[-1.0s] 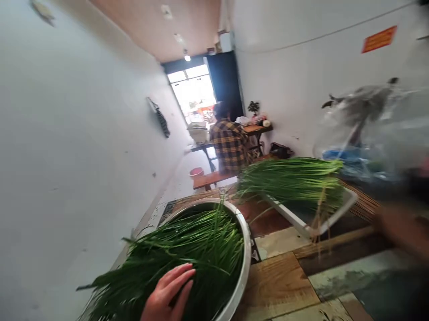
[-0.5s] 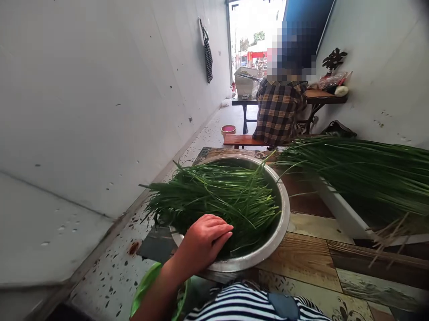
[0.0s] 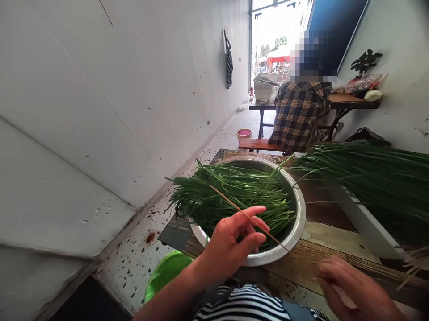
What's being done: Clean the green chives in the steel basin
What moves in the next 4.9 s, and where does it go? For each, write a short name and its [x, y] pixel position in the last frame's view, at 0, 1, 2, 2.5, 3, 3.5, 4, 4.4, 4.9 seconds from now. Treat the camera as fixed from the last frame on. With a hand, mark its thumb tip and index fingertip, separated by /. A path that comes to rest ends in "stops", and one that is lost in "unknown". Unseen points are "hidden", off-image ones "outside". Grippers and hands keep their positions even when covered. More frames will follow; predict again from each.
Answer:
thin bamboo skewer: [251, 220] [295, 204] [289, 194] [284, 190] [278, 186] stops
bunch of green chives: hidden hidden hidden [262, 188] [253, 180] stops
left hand: [262, 233]/[264, 215] [284, 126]/[282, 128] [251, 218]/[263, 192] [273, 180]/[274, 185] [272, 174]/[270, 179] stops

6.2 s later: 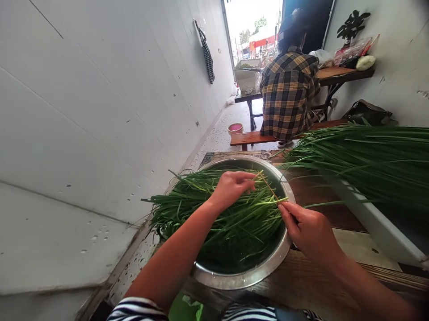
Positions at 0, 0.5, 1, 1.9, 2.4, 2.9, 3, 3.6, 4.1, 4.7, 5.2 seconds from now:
thin bamboo skewer: [273, 192] [273, 194] [273, 193] [278, 197] [285, 191] [313, 174] [309, 175] [280, 192] [276, 194] stops
bunch of green chives: [255, 208] [255, 209] [255, 208] [259, 209] [259, 208] [282, 206] [279, 207] [262, 218] stops
left hand: [256, 181]/[258, 178] [257, 176]/[257, 174] [257, 176]/[257, 173] [270, 192]/[274, 190] [255, 206]/[262, 210] unknown
right hand: [282, 208]/[276, 210] [282, 209]/[276, 209] [283, 210]/[275, 208] [282, 205]/[279, 215] [293, 207]/[285, 201] [316, 192]/[307, 193] [309, 196]/[300, 195] [288, 209]/[279, 207] [286, 212]/[276, 209] stops

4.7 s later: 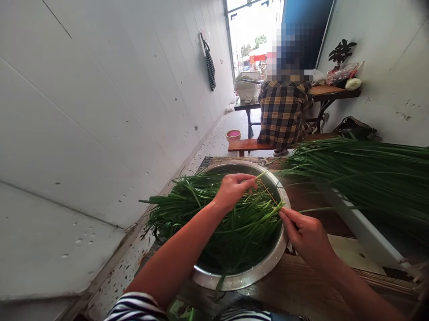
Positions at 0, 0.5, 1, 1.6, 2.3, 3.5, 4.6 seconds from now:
thin bamboo skewer: [273, 199] [274, 199] [274, 199] [275, 199] [295, 181] [284, 197] [277, 198]
bunch of green chives: [258, 223] [258, 223] [259, 223] [259, 220] [271, 213] [262, 219] [264, 222]
green chive stalks: hidden hidden hidden hidden [244, 206] hidden [240, 190]
left hand: [259, 180]/[260, 179] [259, 179]/[260, 181] [259, 181]/[261, 180] [275, 206]/[279, 199] [241, 215]/[247, 207] unknown
right hand: [281, 215]/[274, 213] [281, 215]/[273, 212] [281, 215]/[275, 220] [280, 210]/[273, 214] [298, 202]/[289, 203] [290, 210]/[281, 211] [285, 214]/[277, 212]

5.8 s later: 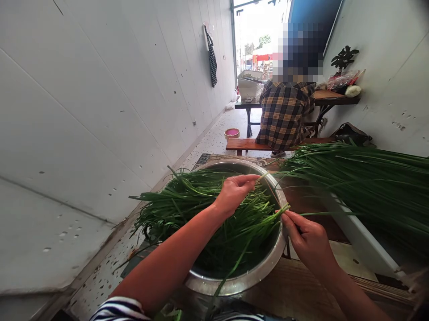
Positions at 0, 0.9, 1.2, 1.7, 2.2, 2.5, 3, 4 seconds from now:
green chive stalks: [238, 187] [238, 189] [247, 202] [253, 215] hidden hidden hidden hidden
left hand: [258, 183]/[262, 177] [256, 183]/[262, 180] [268, 198]/[276, 196] [275, 214]/[283, 209] [234, 183]/[230, 184] [232, 181]/[230, 180] [252, 192]/[253, 191] [259, 185]/[258, 185]
right hand: [282, 217]/[273, 214] [283, 220]/[275, 224] [285, 216]/[276, 217] [286, 215]/[277, 213] [283, 218]/[276, 215] [282, 219]/[276, 220] [282, 221]/[274, 222] [281, 222]/[272, 221]

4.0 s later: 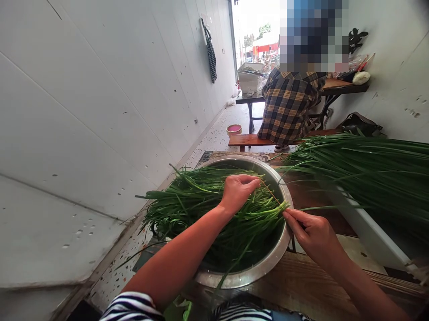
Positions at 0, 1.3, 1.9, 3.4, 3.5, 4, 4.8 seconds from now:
left hand: [262, 180]/[261, 181] [275, 197]/[282, 198] [247, 178]/[249, 178] [250, 178]/[252, 178] [257, 179]/[259, 177] [265, 180]/[264, 179] [266, 179]/[263, 180]
right hand: [285, 216]/[277, 216] [287, 213]/[282, 220] [286, 214]/[283, 222] [286, 214]/[280, 219] [286, 214]/[280, 218] [287, 214]/[280, 220] [286, 214]/[278, 217]

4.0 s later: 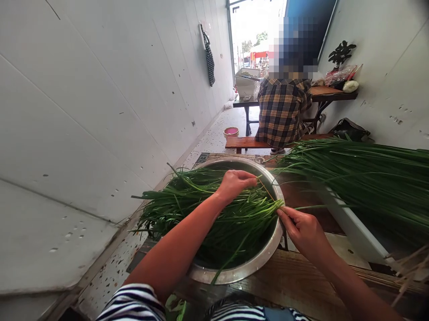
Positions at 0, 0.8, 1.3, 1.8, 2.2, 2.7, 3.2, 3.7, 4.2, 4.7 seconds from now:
left hand: [259, 181]/[258, 179] [260, 180]/[257, 180] [259, 180]/[256, 180] [260, 181]/[258, 180] [272, 196]/[273, 195] [241, 179]/[241, 178] [241, 175]/[244, 175] [250, 176]/[254, 177] [255, 177]/[258, 180] [254, 178]/[258, 179]

